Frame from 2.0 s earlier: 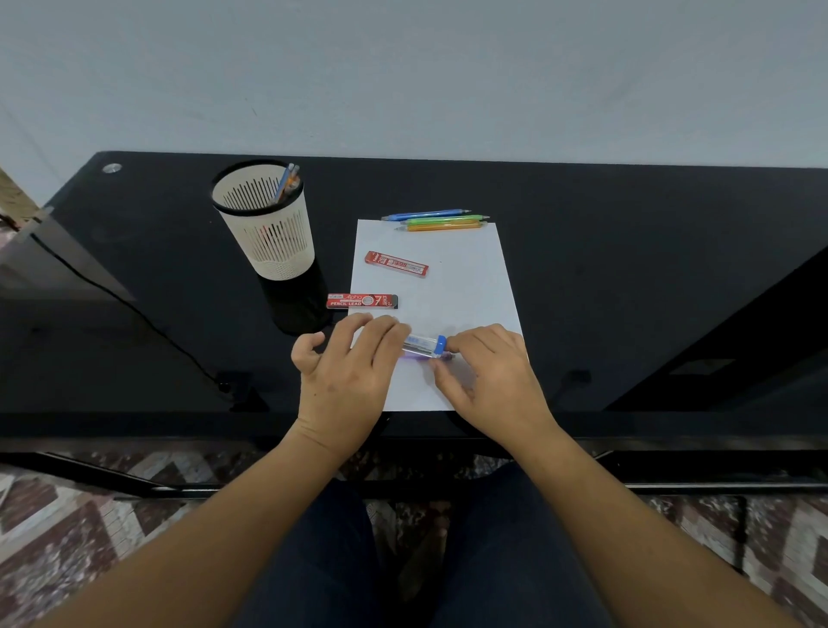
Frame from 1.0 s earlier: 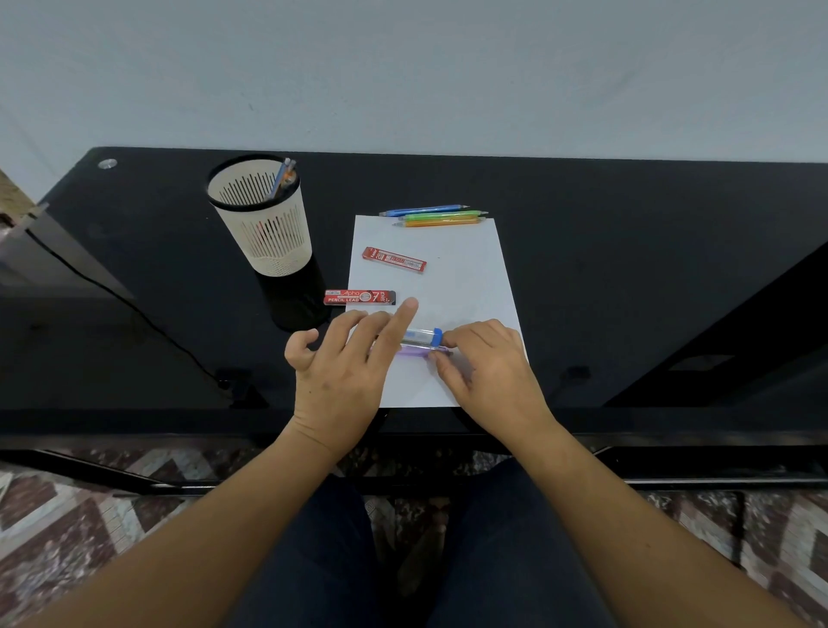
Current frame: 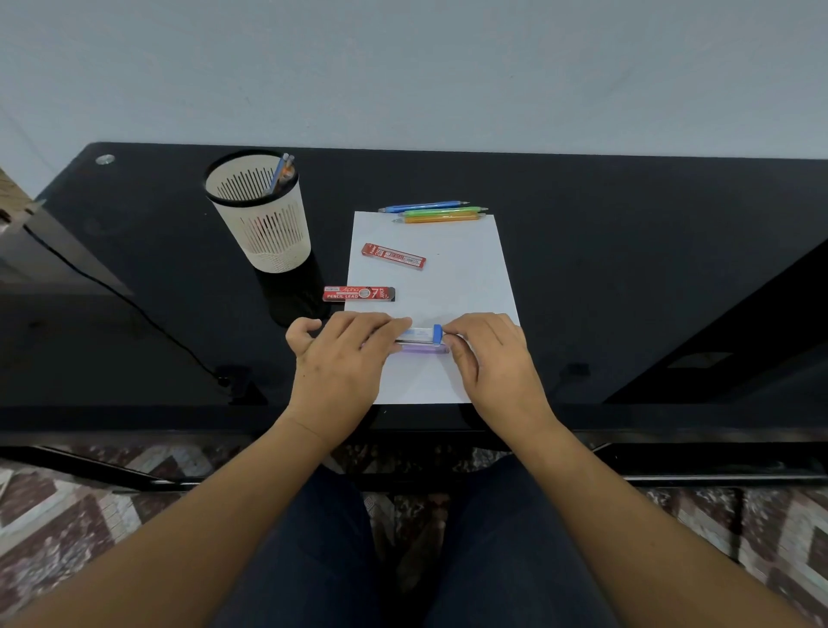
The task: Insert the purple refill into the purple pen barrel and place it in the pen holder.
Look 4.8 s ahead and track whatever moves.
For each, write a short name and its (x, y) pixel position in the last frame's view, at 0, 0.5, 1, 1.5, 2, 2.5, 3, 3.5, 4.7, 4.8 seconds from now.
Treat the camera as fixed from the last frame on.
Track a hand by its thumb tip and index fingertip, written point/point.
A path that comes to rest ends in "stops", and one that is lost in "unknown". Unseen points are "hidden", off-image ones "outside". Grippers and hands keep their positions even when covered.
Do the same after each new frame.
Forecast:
clear lead case with blue cap: (413, 334) (409, 332) (415, 335) (416, 336) (415, 336) (409, 333) (407, 332) (380, 312) (404, 327) (404, 328)
thin pencil lead: hidden hidden hidden hidden hidden hidden hidden (431, 328) (410, 283) (401, 281)
left hand: (386, 330)/(394, 314) (384, 325)/(383, 290) (373, 325)/(397, 311) (371, 326)/(397, 308) (370, 327)/(399, 307) (369, 326)/(391, 310) (366, 326)/(390, 310) (338, 333)/(360, 300) (374, 327)/(387, 311) (373, 329)/(386, 312)
right hand: (453, 334)/(449, 331) (443, 350)/(445, 342) (437, 351)/(441, 346) (434, 348)/(441, 342) (436, 349)/(440, 342) (437, 346)/(438, 341) (439, 345)/(440, 344) (460, 339)/(457, 340) (450, 291)/(445, 291) (441, 290)/(439, 288)

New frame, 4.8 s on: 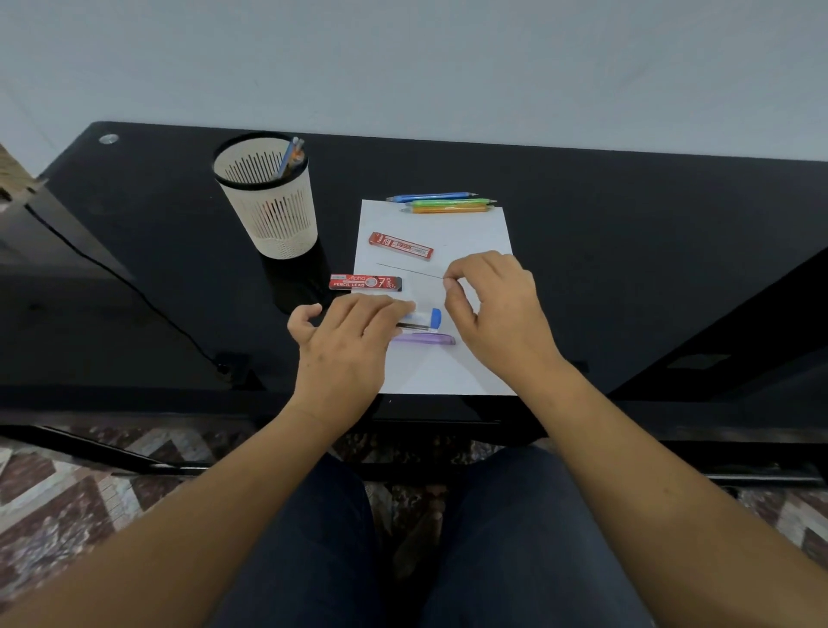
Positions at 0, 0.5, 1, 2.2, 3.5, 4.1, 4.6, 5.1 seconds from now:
clear lead case with blue cap: (411, 319) (399, 307) (412, 315) (387, 308) (398, 305) stops
purple mechanical pencil: (409, 337) (409, 337) (409, 337) (409, 337) (418, 334) (402, 318) stops
thin pencil lead: (410, 271) (400, 259) (399, 250) (437, 318) (460, 325) (460, 322) (456, 327) (456, 328)
left hand: (380, 318)/(393, 301) (389, 318)/(380, 296) (390, 318)/(392, 302) (373, 317)/(380, 296) (397, 331)/(396, 328) (377, 314)/(381, 308) stops
right hand: (450, 281)/(448, 278) (436, 268)/(436, 266) (431, 258)/(431, 255) (479, 325)/(474, 326) (481, 330)/(480, 330) (481, 327)/(480, 324) stops

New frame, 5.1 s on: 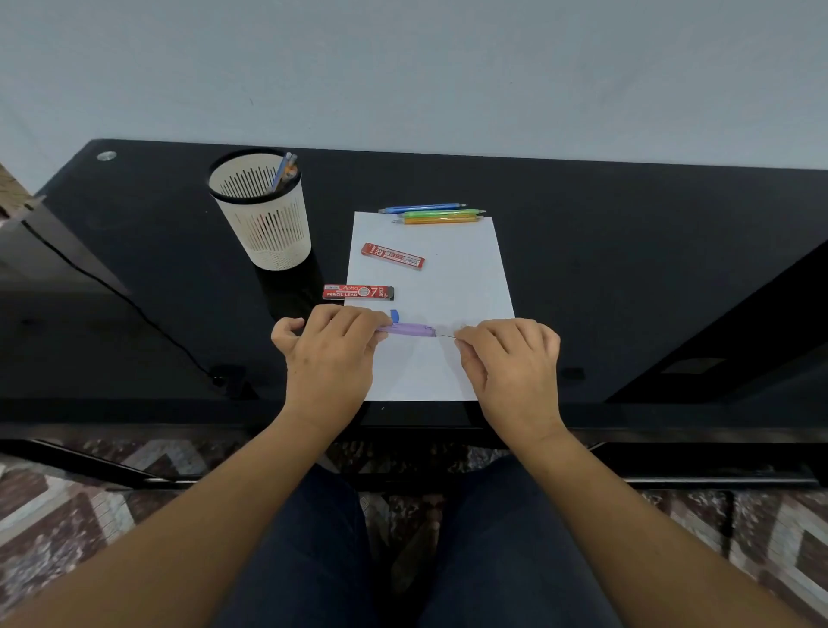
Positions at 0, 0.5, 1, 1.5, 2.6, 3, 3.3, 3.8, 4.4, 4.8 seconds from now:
purple mechanical pencil: (399, 329) (398, 326) (385, 323) (375, 315) (388, 321) stops
thin pencil lead: (446, 335) (437, 322) (444, 311) hidden hidden hidden hidden hidden hidden hidden
left hand: (371, 323)/(375, 318) (374, 322)/(377, 312) (368, 315)/(360, 315) (364, 313)/(355, 314) (362, 322)/(367, 312) stops
right hand: (465, 335)/(464, 332) (446, 316)/(448, 311) (448, 327)/(467, 278) (452, 320)/(463, 279) (487, 340)/(481, 340) (460, 347)/(457, 341) (447, 321)/(438, 307) (442, 327)/(436, 318) (441, 321)/(438, 312) (438, 320)/(442, 319)

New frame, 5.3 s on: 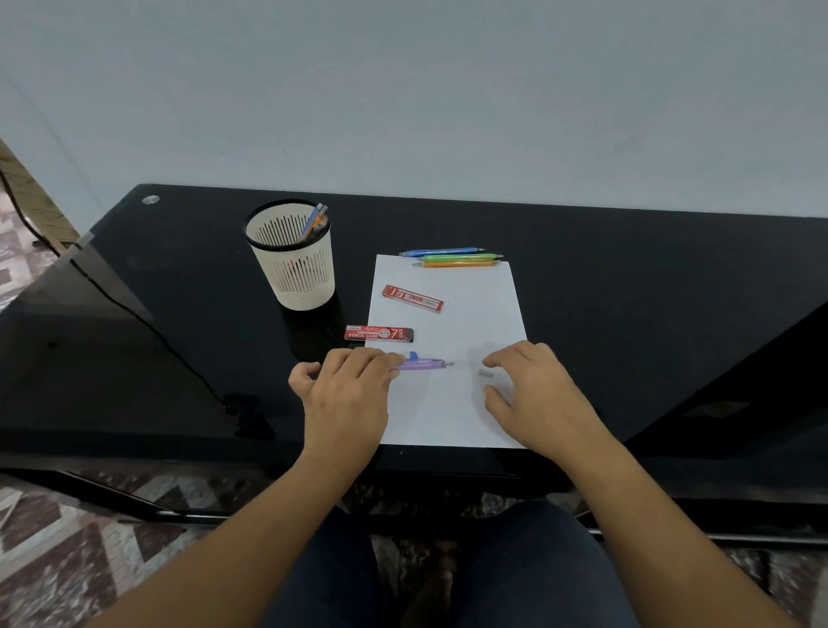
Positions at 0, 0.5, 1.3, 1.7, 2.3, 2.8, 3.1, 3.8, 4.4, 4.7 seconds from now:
purple mechanical pencil: (409, 365) (410, 366) (411, 368) (412, 370) (417, 369) (455, 352) (490, 327) (470, 304) (478, 311) (476, 316)
small metal pencil cap: (485, 374) (475, 367) (459, 368) (456, 372) (460, 363) hidden hidden hidden hidden hidden
left hand: (384, 365)/(389, 357) (385, 367)/(391, 356) (388, 367)/(394, 356) (390, 367)/(394, 357) (397, 367)/(398, 360) (398, 372)/(388, 359) (367, 359)/(360, 339) (363, 365)/(359, 350) stops
right hand: (487, 382)/(483, 355) (481, 358)/(480, 360) (462, 365)/(463, 361) (460, 382)/(461, 373) (450, 371)/(447, 343) (487, 348)/(479, 332) (515, 327)/(507, 305) (485, 275)/(505, 235) (488, 262)/(501, 241) (486, 267)/(500, 247)

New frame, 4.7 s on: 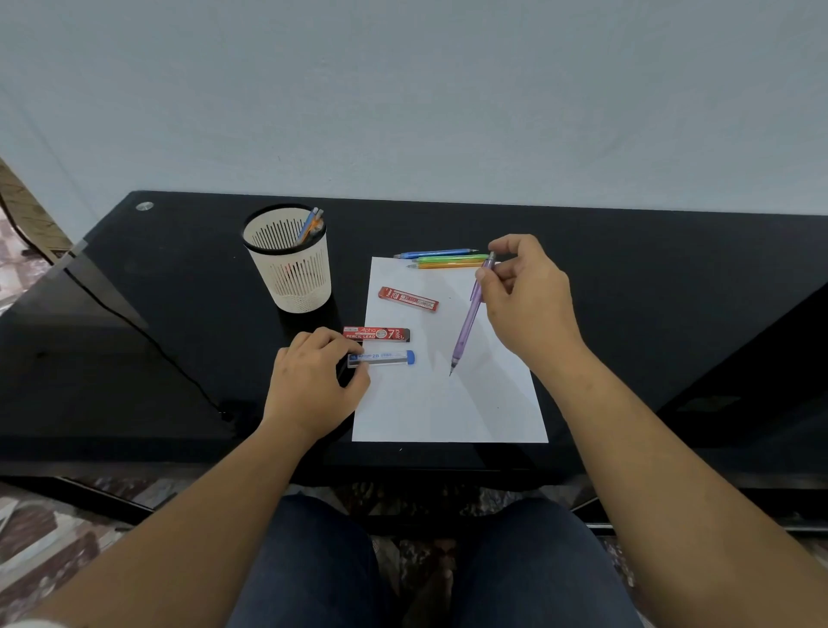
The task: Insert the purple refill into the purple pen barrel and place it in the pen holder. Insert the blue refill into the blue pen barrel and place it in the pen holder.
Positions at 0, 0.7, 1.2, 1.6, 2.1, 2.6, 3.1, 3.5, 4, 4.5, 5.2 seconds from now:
purple mechanical pencil: (471, 315) (472, 312) (474, 310) (484, 296) (440, 251) (320, 181) (290, 221) (293, 236) (305, 230) stops
left hand: (360, 364)/(357, 351) (361, 365)/(358, 350) (361, 365)/(358, 352) (361, 364)/(357, 352) (287, 326)/(279, 311) (213, 264)/(206, 233) (231, 256)/(236, 239) (239, 254)/(239, 238) (321, 283)/(322, 269) (402, 360)/(403, 349) (417, 264)/(416, 251)
right hand: (479, 266)/(493, 247) (479, 263)/(490, 241) (481, 265)/(494, 244) (503, 259)/(512, 226) (462, 227)/(478, 207) (357, 152)/(362, 144) (303, 192)/(303, 188) (307, 209)/(303, 202) (422, 269)/(423, 261) (469, 346)/(463, 342) (473, 263)/(470, 249)

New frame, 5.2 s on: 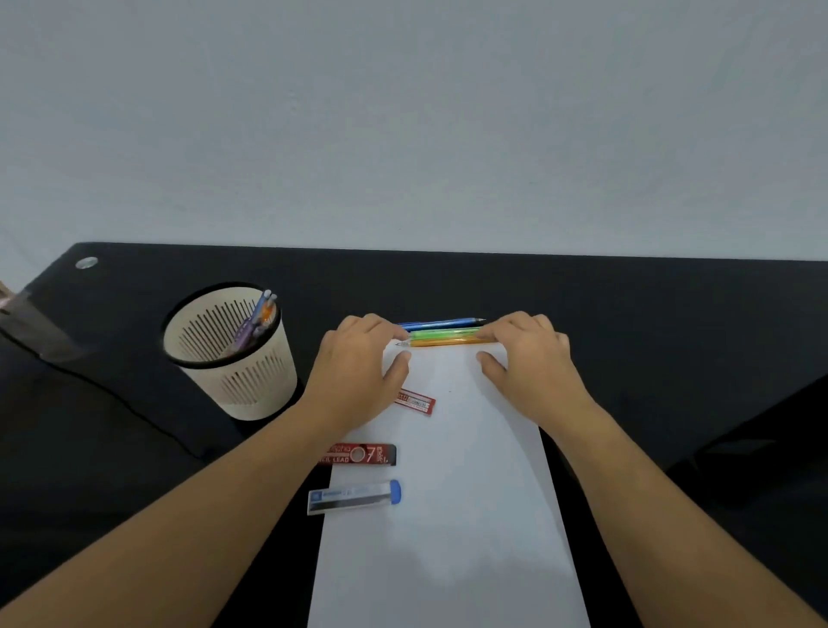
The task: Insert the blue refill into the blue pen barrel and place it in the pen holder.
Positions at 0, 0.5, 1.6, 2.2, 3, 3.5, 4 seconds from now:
blue mechanical pencil: (440, 324) (430, 324) (437, 470) (436, 543) (463, 529) (435, 544) (444, 529)
left hand: (408, 347)/(407, 327) (404, 315)/(407, 301) (388, 469)/(396, 443) (384, 543)/(393, 513) (373, 547)/(373, 521) stops
right hand: (480, 345)/(476, 324) (465, 309)/(456, 306) (473, 469)/(462, 449) (480, 543)/(463, 513) (481, 546)/(480, 510) (461, 548)/(441, 488) (455, 494)/(429, 473)

